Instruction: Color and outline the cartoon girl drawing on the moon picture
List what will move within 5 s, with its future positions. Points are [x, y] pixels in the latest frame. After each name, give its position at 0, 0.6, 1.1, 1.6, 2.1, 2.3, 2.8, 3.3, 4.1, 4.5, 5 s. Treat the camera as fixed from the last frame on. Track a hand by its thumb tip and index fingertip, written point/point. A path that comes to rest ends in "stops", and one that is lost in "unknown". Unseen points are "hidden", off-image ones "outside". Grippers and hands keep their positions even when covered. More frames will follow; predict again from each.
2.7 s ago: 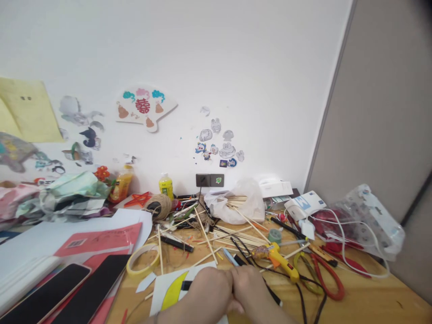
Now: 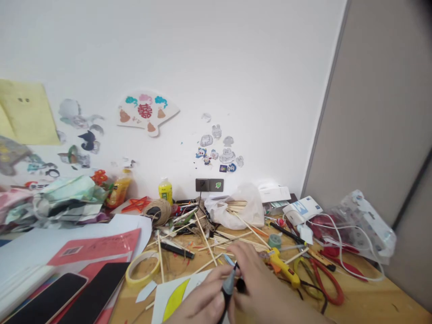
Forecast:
black marker: [225, 302] [197, 262] [211, 262] [239, 262] [226, 286] [229, 283] stops
black marker cap: [240, 285] [211, 247] hidden hidden hidden hidden hidden hidden hidden hidden hidden
left hand: [222, 295]/[237, 288] [202, 232]/[206, 246] unknown
right hand: [240, 285]/[226, 257] [211, 245]/[207, 222] [207, 251]/[206, 253] [230, 259]/[221, 265] [206, 300]/[218, 311] [209, 294]/[220, 308] [209, 296]/[220, 309] stops

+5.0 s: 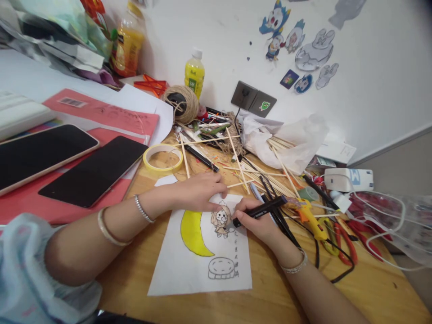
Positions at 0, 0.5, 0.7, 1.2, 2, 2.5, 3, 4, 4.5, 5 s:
black marker: [259, 211] [260, 211] [259, 212] [260, 211] [260, 211] [259, 211] [261, 211] [281, 213] [263, 225] [262, 223]
right hand: [232, 212]/[238, 222] [233, 212]/[239, 223] [232, 211]/[239, 223] [233, 211]/[239, 223] [234, 211]/[239, 221] [232, 211]/[238, 222] [234, 212]/[240, 224] [249, 212]/[246, 213] [231, 223]/[236, 234] [231, 224]/[237, 235]

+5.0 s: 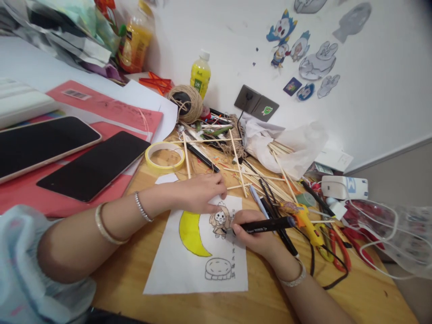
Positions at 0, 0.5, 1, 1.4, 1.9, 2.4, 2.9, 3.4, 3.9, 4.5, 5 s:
black marker: [261, 226] [261, 226] [261, 224] [261, 225] [261, 225] [261, 224] [266, 222] [291, 220] [291, 218] [283, 232] [281, 236]
paper with moon and cartoon girl drawing: [201, 242] [201, 242] [201, 242] [201, 242] [201, 242] [201, 242] [201, 242] [205, 242] [226, 248] stops
left hand: [220, 210]/[223, 200] [220, 210]/[223, 200] [219, 210]/[224, 200] [219, 210]/[224, 200] [219, 210]/[224, 200] [219, 210]/[223, 200] [218, 207]/[222, 197] [217, 197]/[212, 198] [224, 203]/[222, 191] [221, 217]/[221, 197] [219, 217]/[227, 193]
right hand: [231, 225]/[235, 236] [230, 224]/[235, 236] [230, 224]/[234, 236] [229, 225]/[234, 235] [229, 224]/[233, 235] [231, 224]/[236, 236] [237, 220]/[237, 230] [270, 196]/[270, 193] [270, 201]/[263, 201] [259, 223]/[256, 230] [255, 226]/[252, 236]

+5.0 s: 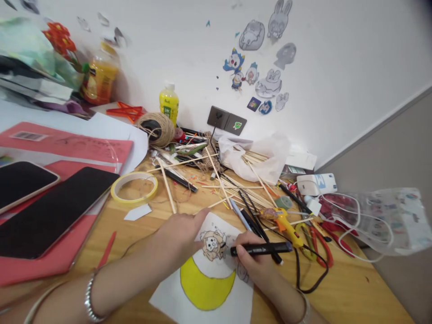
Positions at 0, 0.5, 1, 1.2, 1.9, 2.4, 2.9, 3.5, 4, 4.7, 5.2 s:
black marker: [260, 249] [257, 249] [257, 249] [257, 250] [256, 248] [257, 247] [257, 247] [269, 244] [258, 251] [257, 254] [261, 249]
left hand: [201, 241]/[208, 213] [199, 240]/[212, 212] [199, 241]/[212, 215] [198, 241]/[212, 217] [198, 241]/[210, 225] [199, 242]/[209, 225] [201, 241]/[209, 225] [197, 241]/[211, 214] [198, 242]/[210, 221] stops
right hand: [235, 244]/[235, 255] [233, 245]/[233, 255] [232, 245]/[232, 255] [232, 245]/[232, 256] [232, 244]/[234, 255] [233, 245]/[236, 257] [233, 246]/[237, 257] [246, 235]/[244, 246] [234, 246]/[236, 259] [232, 249]/[233, 261] [236, 243]/[236, 253]

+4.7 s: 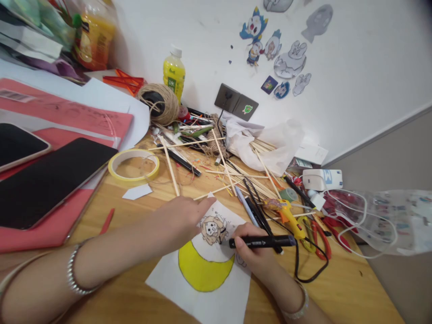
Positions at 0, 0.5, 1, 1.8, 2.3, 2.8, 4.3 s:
black marker: [260, 242] [265, 238] [264, 240] [277, 235] [263, 232] stops
left hand: [198, 225]/[211, 208] [197, 221]/[210, 208] [203, 219]/[216, 206] [203, 219]/[211, 220] [202, 222]/[207, 221] stops
right hand: [234, 236]/[234, 247] [239, 229]/[238, 239] [237, 230]/[236, 240] [249, 225]/[248, 237] [238, 228]/[239, 239] stops

